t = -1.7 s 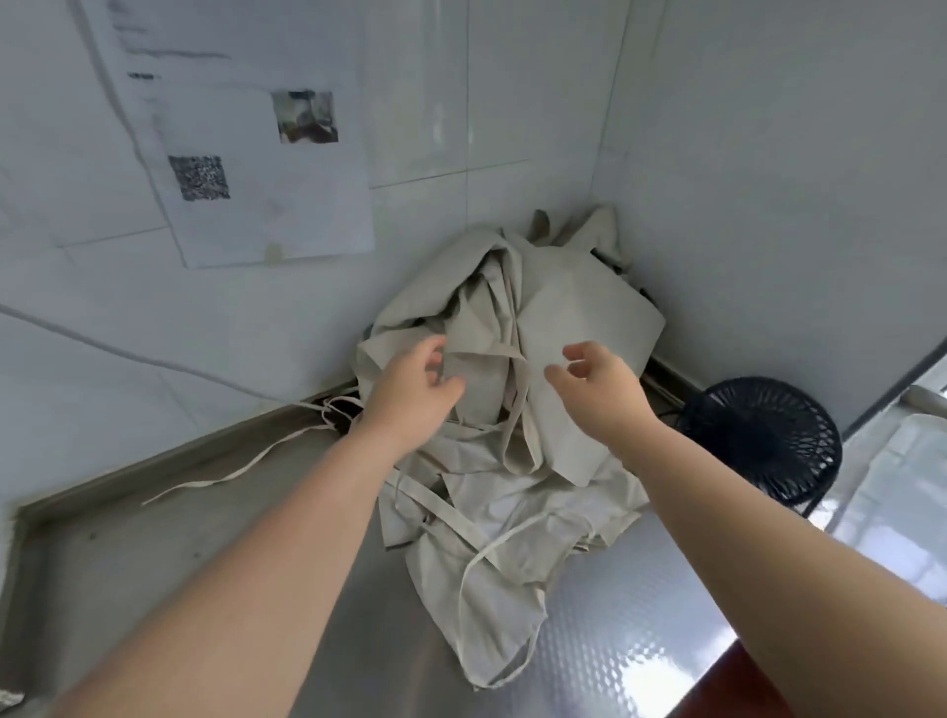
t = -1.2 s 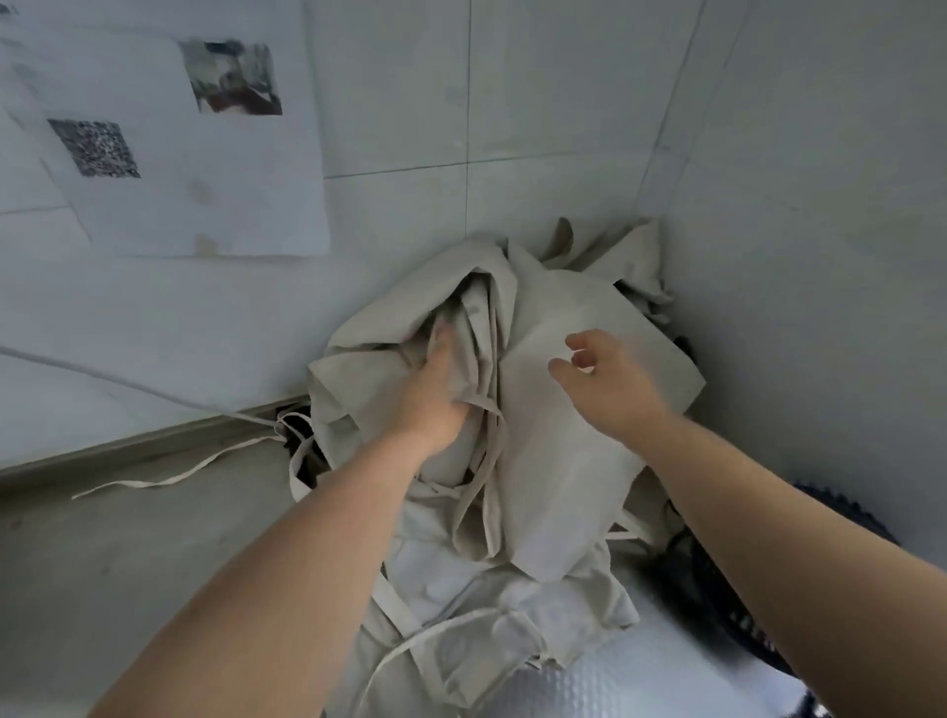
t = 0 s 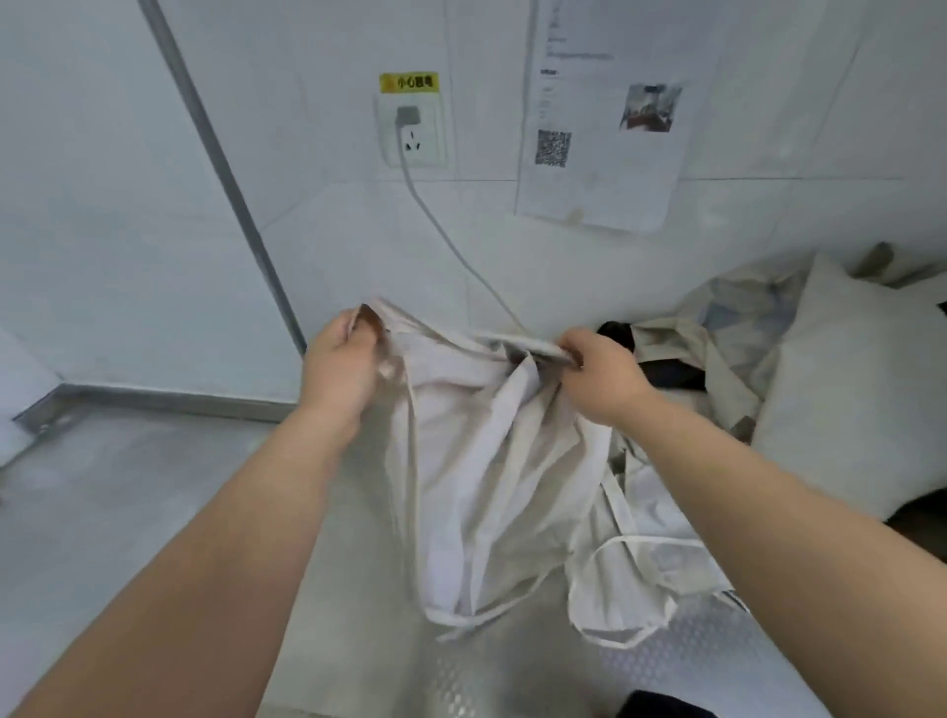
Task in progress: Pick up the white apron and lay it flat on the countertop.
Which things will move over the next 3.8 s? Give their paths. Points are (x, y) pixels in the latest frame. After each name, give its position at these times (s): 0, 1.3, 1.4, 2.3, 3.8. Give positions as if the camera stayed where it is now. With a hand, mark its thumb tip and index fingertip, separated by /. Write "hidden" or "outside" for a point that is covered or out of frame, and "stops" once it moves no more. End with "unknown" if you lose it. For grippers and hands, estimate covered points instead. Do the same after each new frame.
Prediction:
white apron with utensil print: (485, 466) outside outside outside (375, 540)
left hand: (379, 311)/(400, 332) (105, 626)/(101, 649) (107, 713)/outside outside (295, 277)/(323, 294)
right hand: (567, 363)/(550, 357) (276, 682)/(322, 711) outside (283, 640)/(291, 632) (481, 296)/(490, 277)

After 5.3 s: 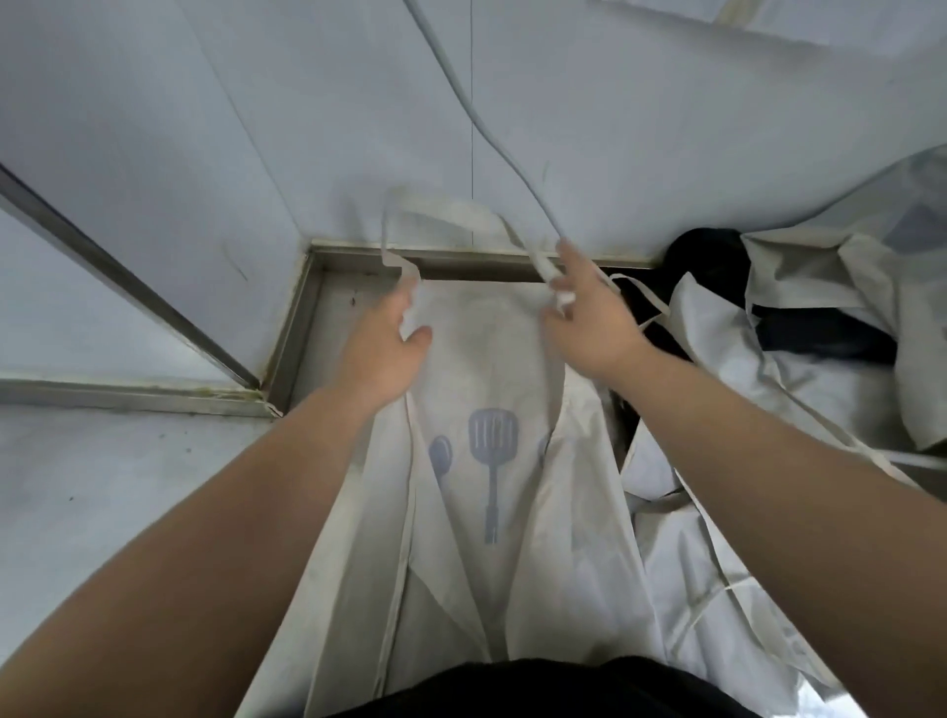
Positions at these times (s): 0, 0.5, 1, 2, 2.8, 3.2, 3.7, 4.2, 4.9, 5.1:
white apron with utensil print: (491, 518) (477, 540) (466, 586) (461, 579) (480, 578) (485, 588) (477, 592) (472, 579) (461, 594) (463, 582)
left hand: (425, 320)/(410, 264) (389, 513)/(385, 469) (348, 525)/(354, 519) (366, 532)/(408, 483) (461, 550)/(471, 495) (526, 585)/(512, 584) (410, 474)/(423, 477) (437, 573)/(443, 524) (416, 583)/(423, 520) (419, 568)/(414, 497)
right hand: (546, 301)/(558, 239) (423, 585)/(443, 476) (418, 563)/(412, 480) (500, 600)/(482, 503) (492, 570)/(506, 485) (529, 522)/(529, 514) (504, 535)/(520, 483) (486, 518)/(491, 496) (421, 484)/(440, 478) (510, 414)/(534, 407)

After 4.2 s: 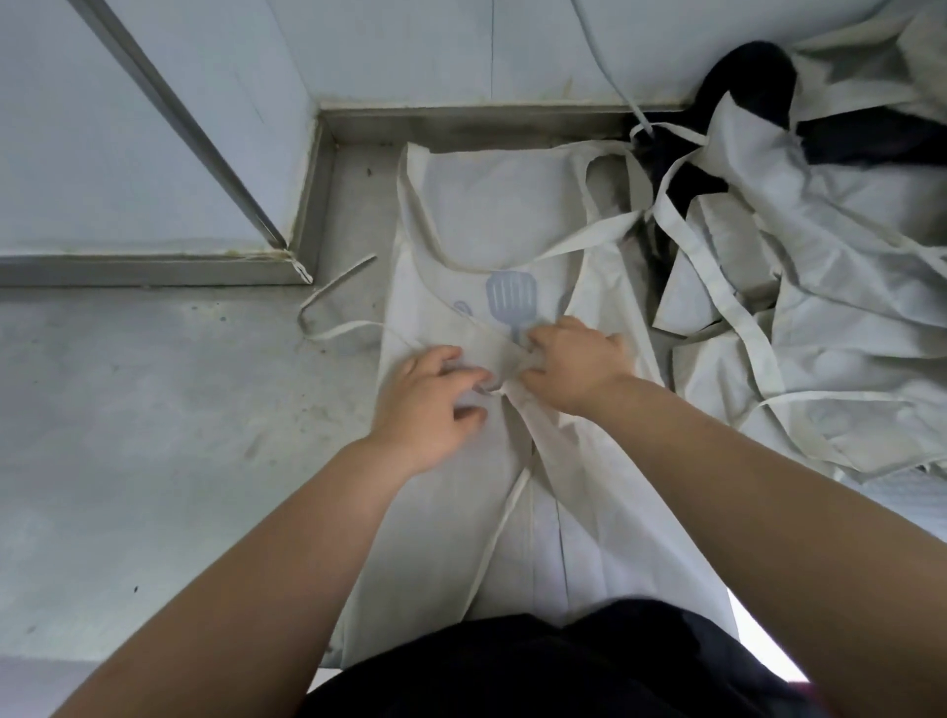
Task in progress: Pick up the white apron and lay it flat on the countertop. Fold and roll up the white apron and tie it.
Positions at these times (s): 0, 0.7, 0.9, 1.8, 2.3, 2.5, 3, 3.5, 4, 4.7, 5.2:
white apron with utensil print: (518, 415) (510, 420) (512, 410) (522, 412) (535, 404) (531, 396) (511, 375) (500, 405) (504, 440) (500, 446) (504, 452)
left hand: (484, 407)/(485, 372) (463, 426)/(464, 374) (465, 414)/(453, 354) (482, 359)/(488, 361) (516, 366)/(495, 316) (513, 355)/(493, 300) (479, 315)/(456, 269) (426, 423)/(435, 383) (443, 556)/(438, 484) (442, 588)/(434, 540) (441, 601)/(407, 525)
right hand: (527, 360)/(528, 346) (465, 315)/(483, 307) (551, 232)/(575, 224) (579, 333)/(547, 323) (593, 307)/(602, 300) (578, 298)/(581, 295) (573, 296)/(562, 261) (508, 442)/(551, 418) (536, 560)/(553, 573) (549, 598)/(542, 574) (553, 595)/(584, 519)

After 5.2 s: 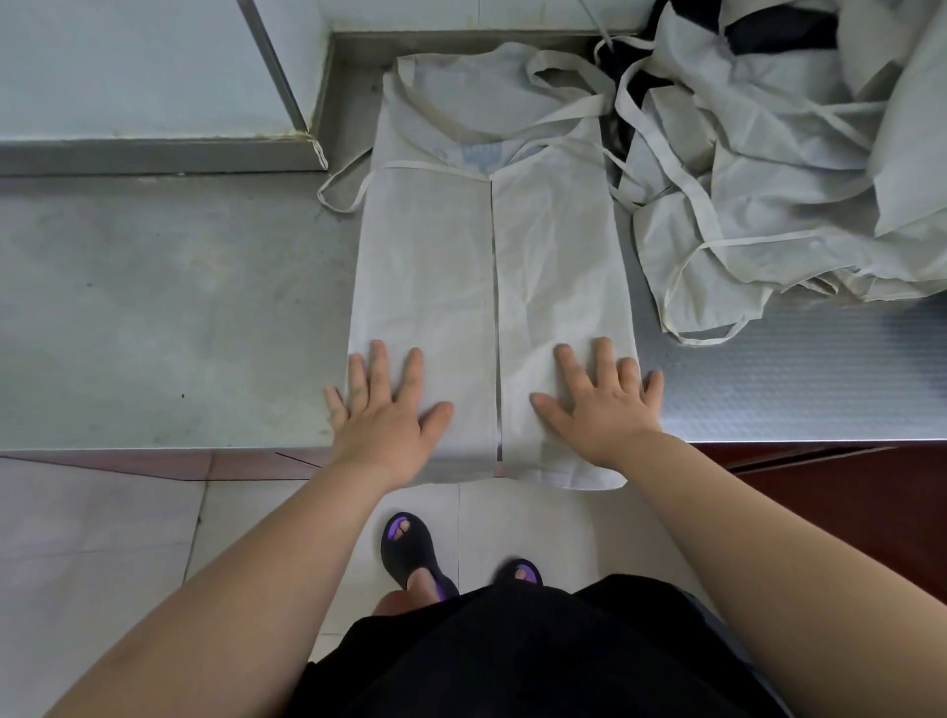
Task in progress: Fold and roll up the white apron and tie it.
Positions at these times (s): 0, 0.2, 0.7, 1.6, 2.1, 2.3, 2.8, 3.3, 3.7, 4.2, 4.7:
white apron with utensil print: (494, 266) (488, 273) (478, 245) (478, 258) (477, 259) (475, 259) (480, 259) (478, 264) (475, 251) (473, 232) (472, 226)
left hand: (444, 397)/(413, 345) (439, 368)/(407, 319) (431, 332)/(424, 314) (459, 435)/(457, 426) (414, 502)/(440, 431) (405, 486)/(431, 426) (430, 464)/(430, 429) (422, 489)/(418, 432) (389, 414)/(408, 383) (384, 382)/(385, 393) (432, 404)/(428, 365)
right hand: (536, 389)/(561, 341) (529, 360)/(552, 316) (513, 323)/(521, 303) (523, 435)/(528, 448) (514, 473)/(510, 413) (520, 480)/(507, 408) (535, 462)/(509, 420) (529, 476)/(511, 416) (559, 424)/(568, 427) (568, 368)/(577, 379) (545, 361)/(571, 380)

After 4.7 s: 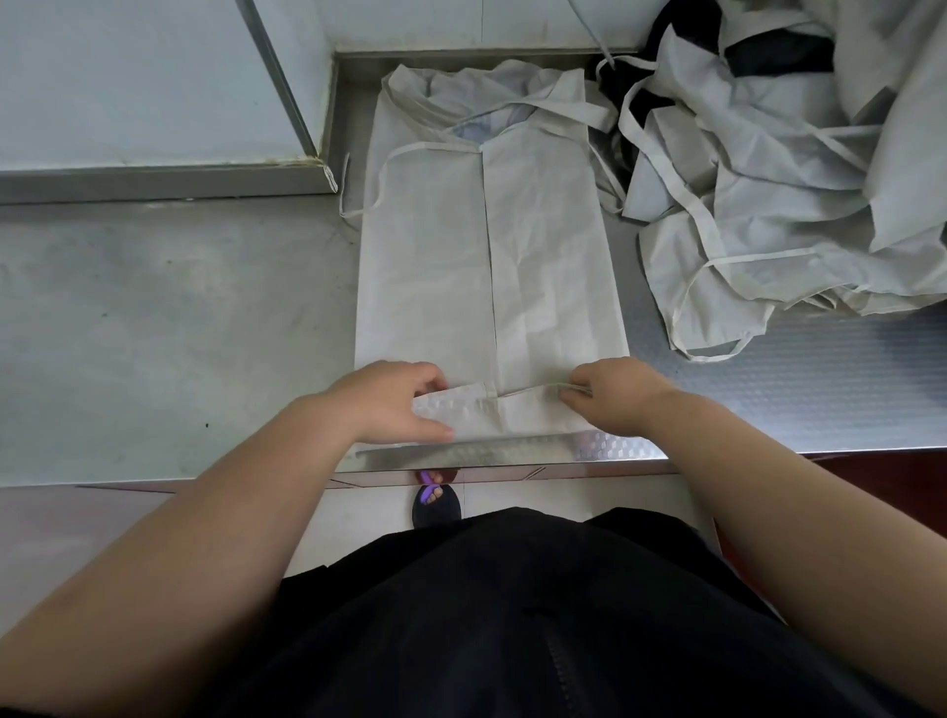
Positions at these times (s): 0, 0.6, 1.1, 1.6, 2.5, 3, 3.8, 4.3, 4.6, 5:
white apron with utensil print: (488, 255) (493, 258) (491, 256) (493, 254) (492, 234) (487, 227) (489, 223) (489, 208) (487, 198) (486, 198)
left hand: (454, 430)/(447, 389) (470, 412)/(455, 420) (472, 389)/(453, 387) (463, 412)/(476, 409) (437, 368)/(429, 373) (388, 346)/(375, 348) (456, 387)/(433, 344) (396, 324)/(409, 328) (379, 303)/(363, 314) (375, 310)/(385, 293)
right hand: (561, 383)/(589, 403) (574, 387)/(599, 409) (588, 386)/(586, 384) (591, 406)/(577, 398) (572, 366)/(592, 372) (589, 342)/(592, 333) (554, 366)/(563, 331) (585, 333)/(581, 336) (593, 305)/(600, 303) (602, 289)/(619, 285)

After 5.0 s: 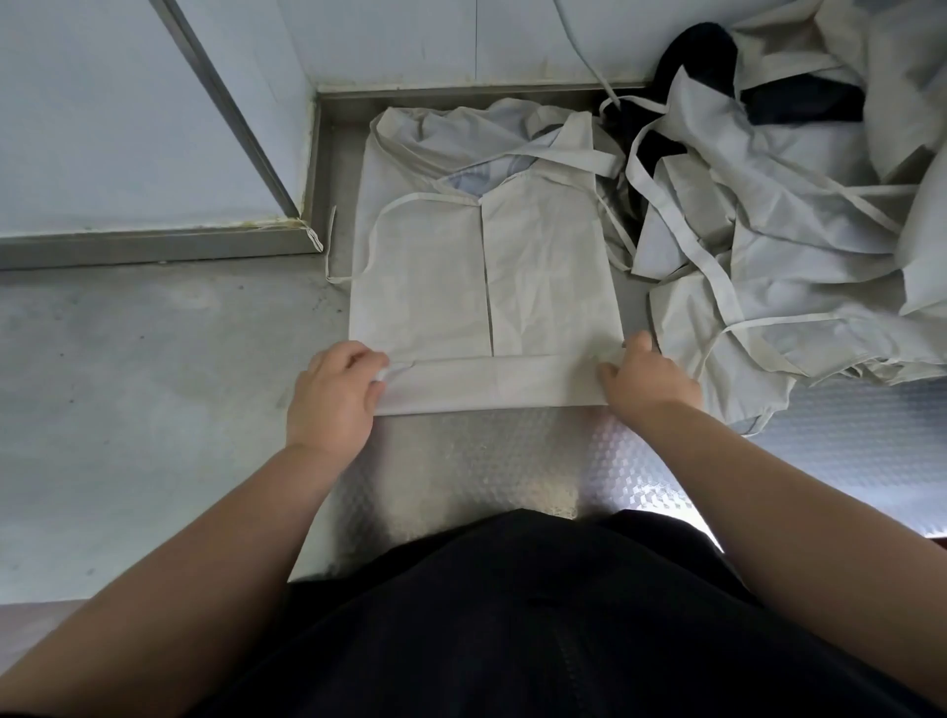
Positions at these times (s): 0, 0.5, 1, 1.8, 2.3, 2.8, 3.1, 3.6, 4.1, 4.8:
white apron with utensil print: (485, 264) (487, 265) (478, 246) (482, 227) (483, 225) (482, 228) (485, 219) (490, 229) (490, 228) (484, 311)
left hand: (368, 387)/(379, 366) (428, 424)/(422, 364) (368, 336)/(364, 334) (430, 364)/(421, 325) (384, 302)/(384, 299) (409, 329)/(419, 300) (437, 325)/(427, 303) (393, 287)/(386, 275) (410, 323)/(442, 283) (411, 408)/(414, 403)
right hand: (612, 360)/(630, 351) (556, 378)/(563, 367) (569, 333)/(586, 328) (540, 329)/(565, 325) (579, 286)/(585, 288) (535, 335)/(553, 290) (541, 302)/(568, 307) (572, 297)/(580, 284) (533, 331)/(546, 280) (559, 375)/(553, 378)

